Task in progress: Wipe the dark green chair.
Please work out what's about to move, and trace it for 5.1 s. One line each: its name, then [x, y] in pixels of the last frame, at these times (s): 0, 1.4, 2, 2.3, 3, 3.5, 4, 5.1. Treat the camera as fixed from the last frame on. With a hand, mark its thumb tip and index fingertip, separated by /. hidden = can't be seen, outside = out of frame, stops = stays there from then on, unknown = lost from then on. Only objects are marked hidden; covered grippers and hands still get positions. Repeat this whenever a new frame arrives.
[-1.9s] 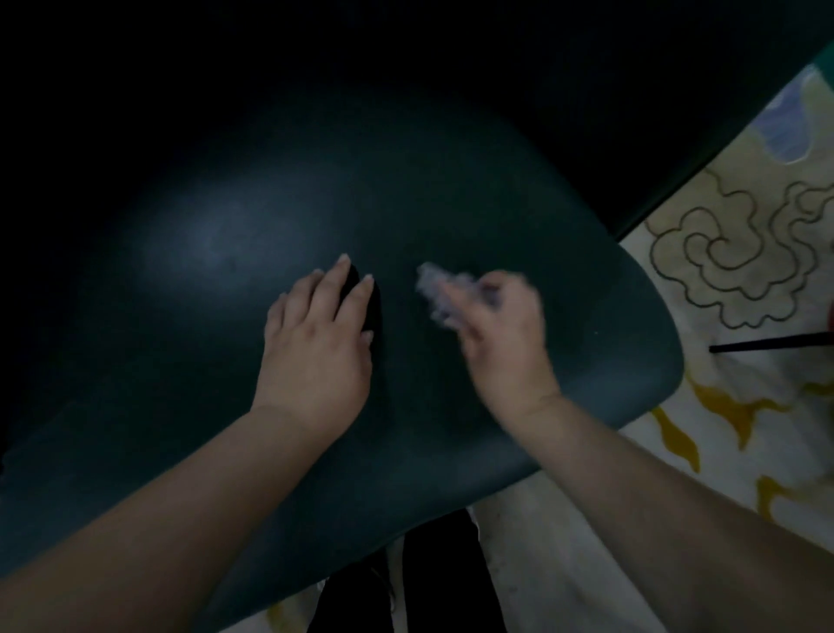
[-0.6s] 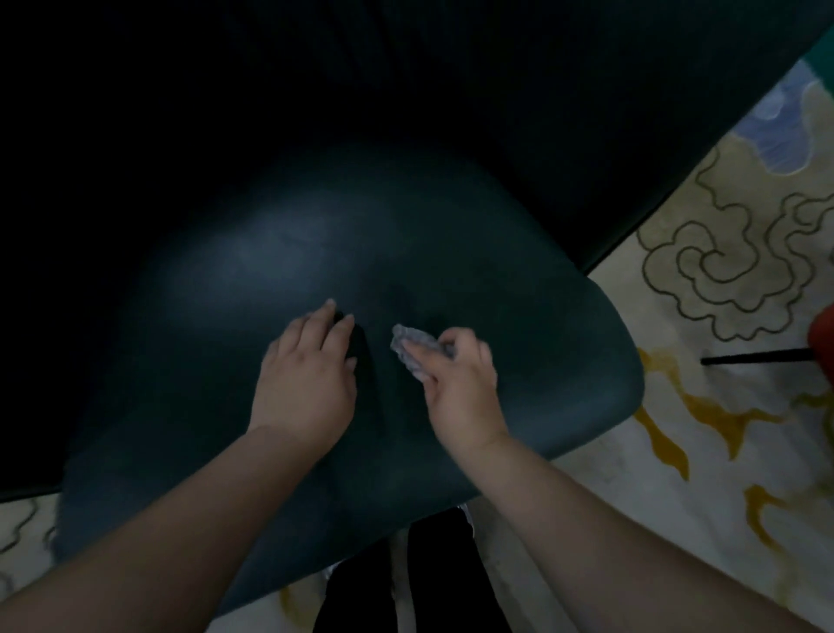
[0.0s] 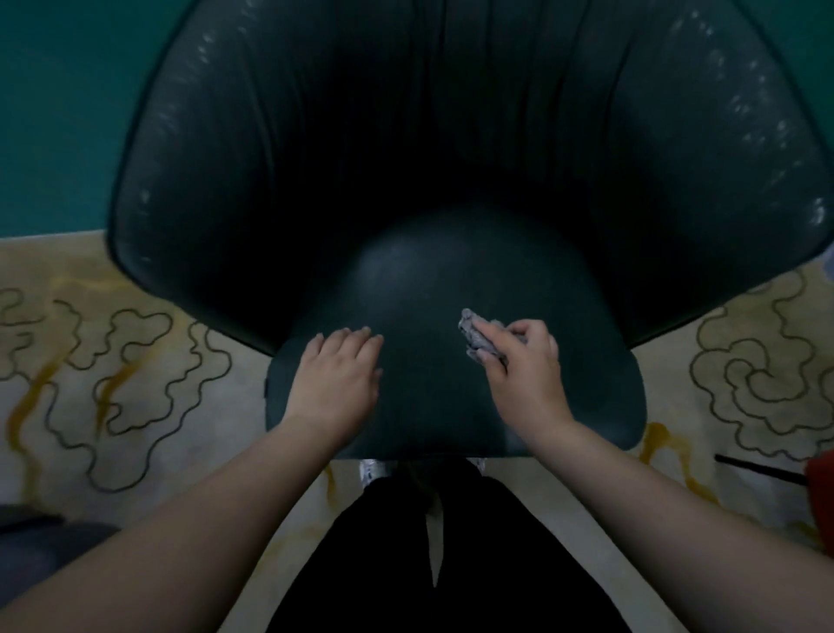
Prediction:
gray cleaning cloth: [482, 338] [225, 297] [174, 224] [149, 245] [162, 195] [160, 173] [175, 139] [184, 89]
left hand: [377, 367]/[376, 332] [32, 235]/[56, 176] [75, 132]/[97, 55] [118, 174]/[131, 68] [132, 181]/[151, 70] [141, 147]/[169, 37] [146, 124]/[172, 20] [178, 49]/outside
right hand: [485, 351]/[475, 321] [217, 304]/[235, 268] [165, 224]/[196, 202] [139, 248]/[174, 229] [154, 205]/[185, 184] [148, 184]/[165, 154] [163, 153]/[178, 116] [176, 106]/[177, 62]

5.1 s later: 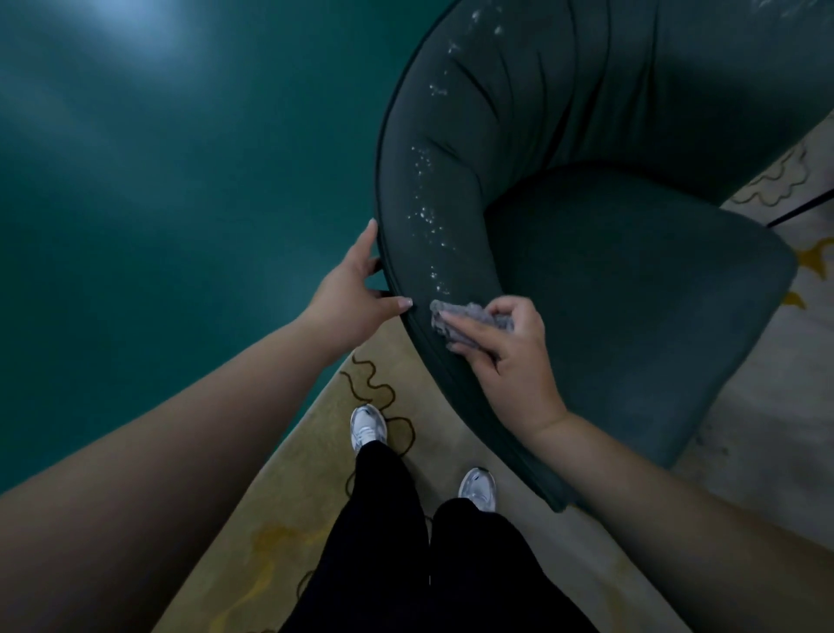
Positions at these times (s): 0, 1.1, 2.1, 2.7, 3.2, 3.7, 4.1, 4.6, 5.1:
gray cleaning cloth: [467, 325] [421, 179] [429, 130] [440, 92] [436, 98] [450, 65] [510, 5] [506, 0] outside
left hand: [408, 304]/[371, 216] [382, 228]/[371, 152] [384, 167]/[383, 101] [397, 94]/[407, 46] [414, 62]/[440, 28] [424, 38]/[457, 12] [440, 16]/outside [435, 22]/[447, 10] [435, 21]/[447, 11]
right hand: [460, 345]/[447, 311] [414, 196]/[401, 167] [422, 142]/[411, 118] [427, 101]/[430, 70] [423, 109]/[425, 75] [439, 75]/[443, 44] [511, 3]/outside [499, 8]/outside outside

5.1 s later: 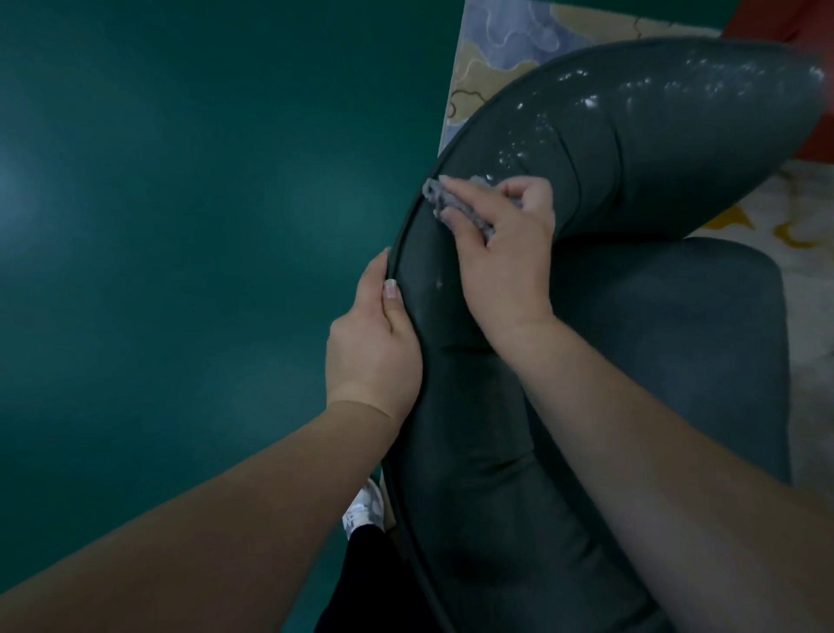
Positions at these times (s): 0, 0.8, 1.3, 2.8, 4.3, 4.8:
gray cleaning cloth: [459, 205] [464, 187] [476, 170] [588, 90] [585, 57] [572, 48]
left hand: [386, 281]/[387, 249] [381, 284]/[391, 254] [428, 286]/[403, 224] [498, 92]/[492, 84] [501, 73]/[508, 100] [494, 82]/[498, 106]
right hand: [445, 212]/[439, 178] [447, 200]/[442, 165] [463, 179]/[458, 145] [578, 93]/[583, 62] [577, 57]/[580, 34] [565, 44]/[557, 32]

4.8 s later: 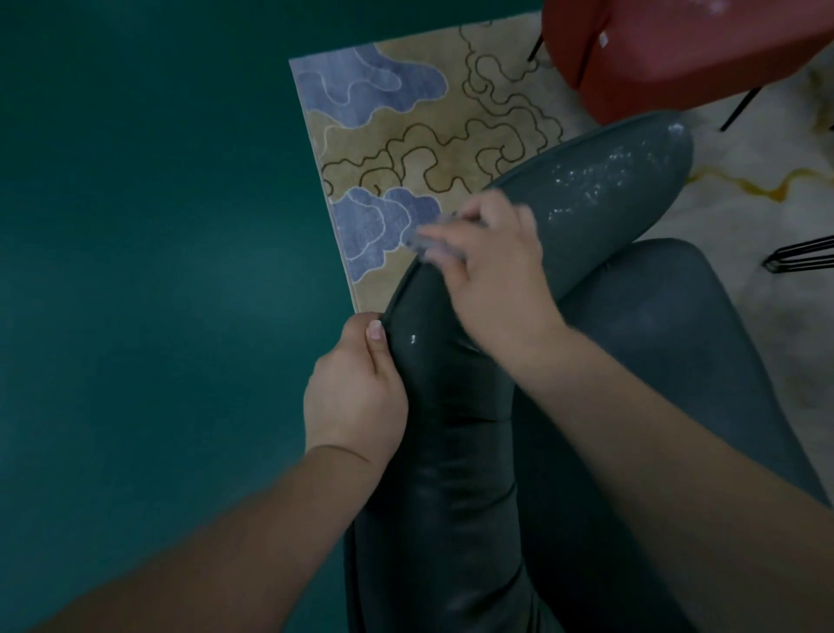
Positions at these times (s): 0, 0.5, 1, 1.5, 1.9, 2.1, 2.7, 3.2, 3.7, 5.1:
gray cleaning cloth: [439, 240] [420, 349] [436, 349] [484, 301] [496, 324] [496, 391] [571, 273] [657, 184] [626, 139] [586, 174]
left hand: [371, 323]/[387, 327] [365, 326]/[381, 321] [358, 323]/[378, 325] [370, 325]/[379, 320] [364, 323]/[375, 320] [364, 322]/[374, 319] [469, 221]/[454, 214] [529, 152]/[537, 152] [521, 155]/[542, 148] [491, 131]/[519, 133]
right hand: [430, 242]/[414, 226] [419, 365]/[401, 327] [441, 363]/[424, 327] [479, 311]/[475, 276] [486, 330]/[487, 300] [486, 401]/[488, 370] [571, 275]/[576, 244] [661, 182]/[675, 156] [625, 144]/[634, 109] [584, 189]/[583, 154]

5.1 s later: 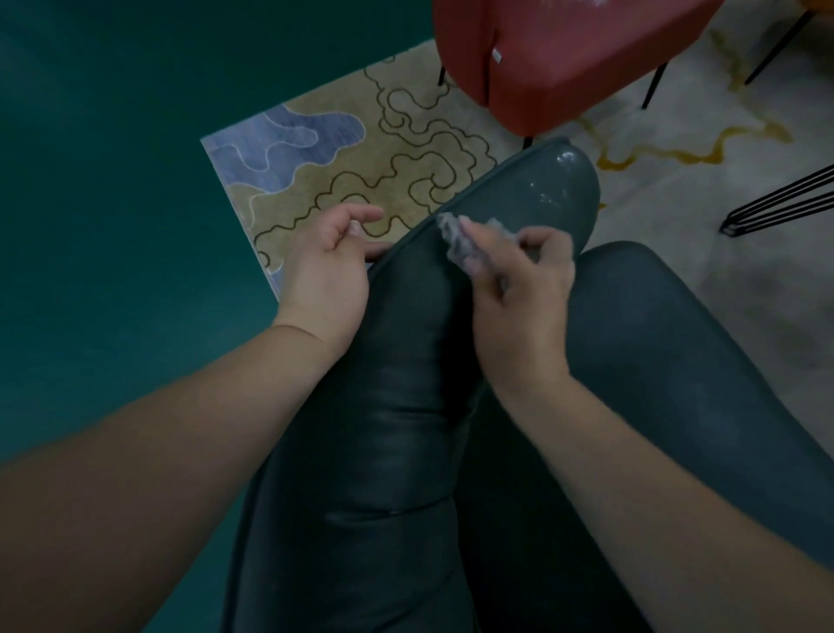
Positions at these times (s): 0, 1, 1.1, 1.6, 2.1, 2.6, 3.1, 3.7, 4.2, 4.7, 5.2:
gray cleaning cloth: [472, 243] [536, 188] [540, 188] [579, 143] [553, 148] [435, 216] [479, 196] [506, 206] [434, 362] [520, 568] outside
left hand: [347, 220]/[382, 213] [432, 245]/[438, 186] [432, 246]/[438, 186] [433, 244]/[440, 188] [383, 220]/[407, 220] [367, 210]/[389, 209] [374, 215]/[393, 207] [385, 220]/[406, 220] [394, 233]/[402, 228] [295, 576]/[299, 472] outside
right hand: [475, 259]/[461, 222] [535, 204]/[539, 160] [540, 199]/[543, 157] [580, 135]/[580, 118] [555, 140]/[563, 122] [421, 230]/[403, 217] [471, 198]/[471, 177] [503, 221]/[500, 180] [438, 384]/[419, 346] [522, 585]/[514, 516] outside

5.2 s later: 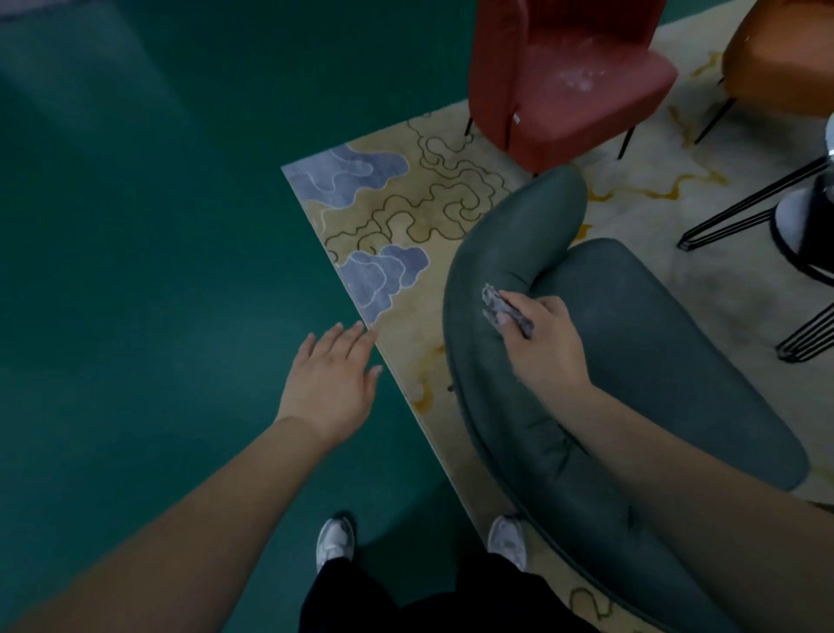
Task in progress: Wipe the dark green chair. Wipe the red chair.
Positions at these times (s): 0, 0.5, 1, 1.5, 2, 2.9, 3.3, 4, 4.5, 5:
gray cleaning cloth: [503, 311] [348, 314] [342, 196] [320, 85] [369, 50] [519, 4] outside outside outside outside
left hand: [376, 365]/[371, 327] [212, 356]/[219, 318] [260, 202]/[274, 177] [324, 78]/[323, 81] [360, 39]/[364, 39] outside outside outside outside outside
right hand: [504, 311]/[505, 289] [345, 311]/[349, 293] [348, 188]/[342, 163] [305, 98]/[326, 30] [380, 59]/[379, 51] outside outside outside outside outside

